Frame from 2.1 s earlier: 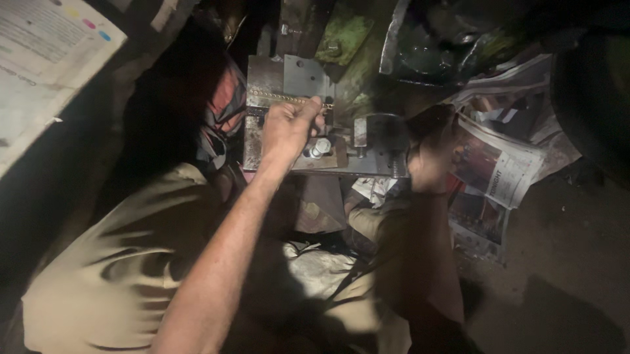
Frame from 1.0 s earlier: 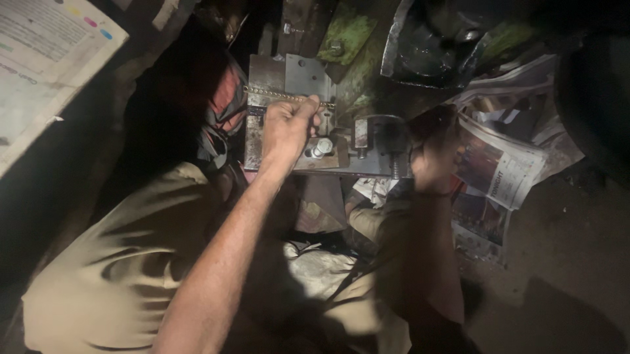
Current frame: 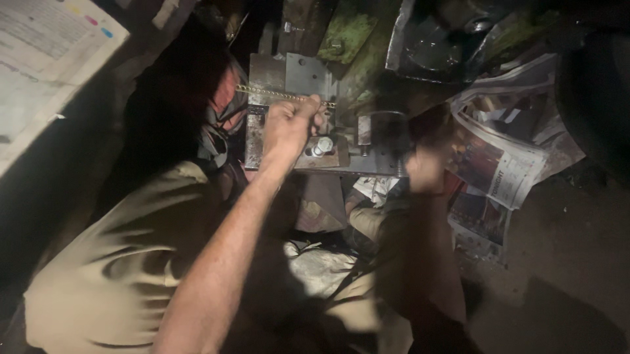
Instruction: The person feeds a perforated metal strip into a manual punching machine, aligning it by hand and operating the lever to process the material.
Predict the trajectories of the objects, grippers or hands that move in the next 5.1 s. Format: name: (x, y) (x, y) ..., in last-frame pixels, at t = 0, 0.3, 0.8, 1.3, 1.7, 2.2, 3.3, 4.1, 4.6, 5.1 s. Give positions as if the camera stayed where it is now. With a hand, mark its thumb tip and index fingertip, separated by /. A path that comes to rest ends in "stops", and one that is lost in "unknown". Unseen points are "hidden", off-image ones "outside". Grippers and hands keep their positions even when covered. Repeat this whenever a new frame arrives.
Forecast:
right hand: (445, 107)/(431, 91) (447, 111)/(436, 98) (436, 115)/(435, 100) (445, 109)/(435, 96) (442, 110)/(434, 98) (439, 109)/(429, 101) (435, 112)/(427, 100) (439, 115)/(435, 105) (431, 114)/(428, 101) (429, 117)/(427, 105)

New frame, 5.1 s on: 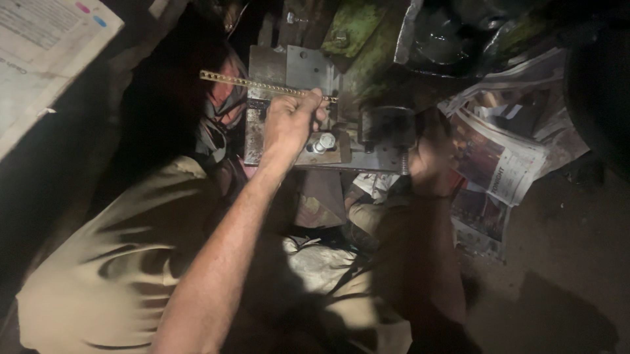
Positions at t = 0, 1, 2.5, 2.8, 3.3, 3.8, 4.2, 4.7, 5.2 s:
perforated brass strip: (291, 90) (289, 90) (285, 86) (291, 84) (286, 88) (280, 87) (279, 85) (272, 85) (263, 83)
left hand: (319, 89)/(326, 107) (322, 90)/(327, 108) (330, 90)/(333, 107) (333, 92)/(333, 115) (330, 92)/(332, 105) (328, 91)/(331, 105) (334, 93)/(336, 113) (329, 92)/(333, 107) (324, 91)/(330, 105)
right hand: (432, 114)/(430, 101) (424, 105)/(438, 97) (418, 106)/(418, 120) (417, 112)/(414, 120) (414, 115)/(410, 120) (415, 113)/(412, 118) (412, 108)/(408, 121) (410, 110)/(404, 107) (406, 107)/(400, 112)

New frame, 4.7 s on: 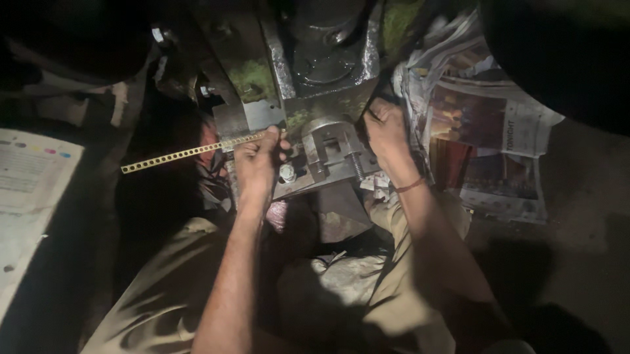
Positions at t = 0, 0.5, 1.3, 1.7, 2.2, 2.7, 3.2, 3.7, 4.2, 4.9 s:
perforated brass strip: (226, 144) (218, 146) (217, 144) (212, 148) (209, 145) (204, 148) (200, 145) (198, 138) (206, 140) (210, 142)
left hand: (274, 129)/(286, 138) (270, 129)/(283, 137) (269, 135)/(275, 141) (267, 135)/(272, 141) (265, 134)/(272, 140) (267, 135)/(275, 143) (267, 133)/(266, 137) (259, 136)/(245, 133) (257, 130)/(239, 134) (262, 126)/(267, 131)
right hand: (360, 107)/(354, 107) (354, 107)/(351, 114) (355, 114)/(354, 115) (350, 118)/(356, 110) (352, 121)/(354, 112) (350, 122)/(355, 111) (350, 121)/(354, 116) (454, 160)/(458, 159) (434, 194)/(436, 188) (431, 185)/(437, 184)

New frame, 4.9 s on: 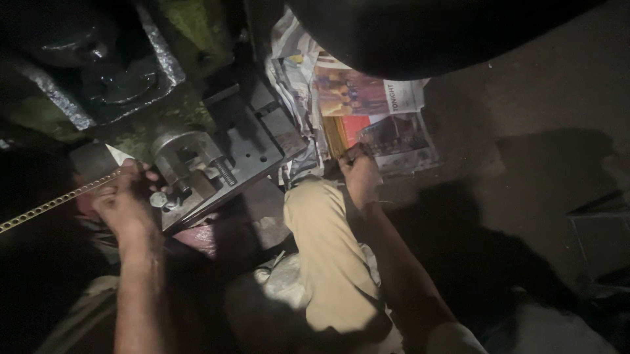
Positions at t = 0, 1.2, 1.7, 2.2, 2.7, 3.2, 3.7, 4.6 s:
perforated brass strip: (64, 199) (20, 219) (21, 230) (12, 233) (6, 238) outside outside outside
plain brass strip: (343, 146) hidden (321, 97) (325, 87) (324, 86) (323, 87) (321, 90) hidden
left hand: (128, 160)/(137, 163) (109, 170)/(126, 176) (99, 181)/(121, 184) (94, 186)/(115, 185) (90, 187)/(112, 190) (68, 204)/(96, 204) (30, 243)/(41, 230) outside
right hand: (343, 159)/(348, 156) (374, 250)/(364, 242) (291, 126)/(284, 113) (282, 119)/(280, 106) (287, 117)/(286, 106) (291, 118)/(287, 111) (287, 132)/(285, 102) (151, 232)/(139, 208)

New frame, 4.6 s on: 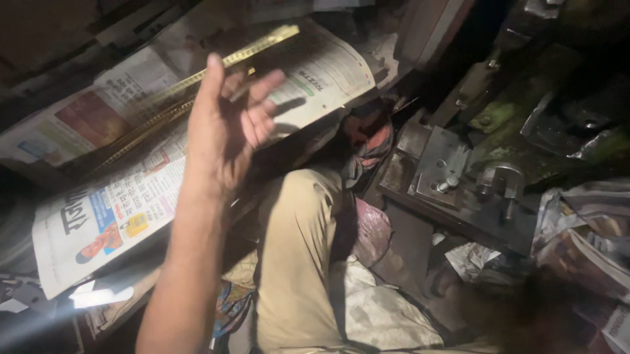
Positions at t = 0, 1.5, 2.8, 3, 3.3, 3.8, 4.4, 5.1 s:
plain brass strip: hidden outside (624, 296) (629, 298) (628, 302) outside outside outside
left hand: (226, 73)/(258, 78) (454, 198)/(449, 211) (490, 191)/(481, 200) (496, 192)/(487, 202) (493, 188)/(486, 195) (489, 182)/(485, 192) (489, 178)/(483, 188) (478, 177)/(478, 184)
right hand: (500, 245)/(509, 229) outside/(622, 353) (606, 278)/(582, 269) (613, 283)/(588, 274) (608, 285)/(585, 277) (609, 284)/(585, 276) (612, 283)/(588, 271) (606, 280)/(583, 269)

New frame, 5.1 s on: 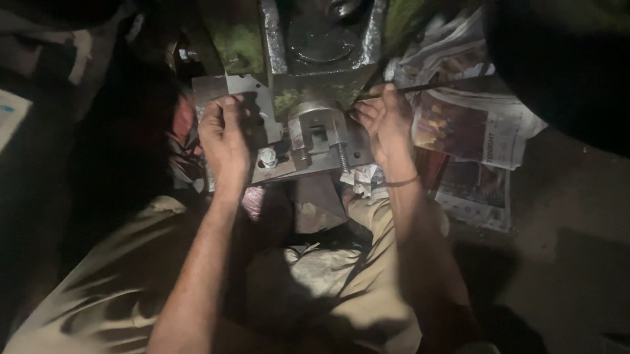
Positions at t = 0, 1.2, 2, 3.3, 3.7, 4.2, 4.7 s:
left hand: (229, 100)/(242, 103) (219, 105)/(233, 105) (221, 110)/(233, 110) stops
right hand: (393, 88)/(377, 91) (392, 97)/(380, 96) (392, 89)/(381, 92) (355, 107)/(363, 103) (378, 97)/(373, 94) (377, 107)/(374, 103) (379, 98)/(380, 92)

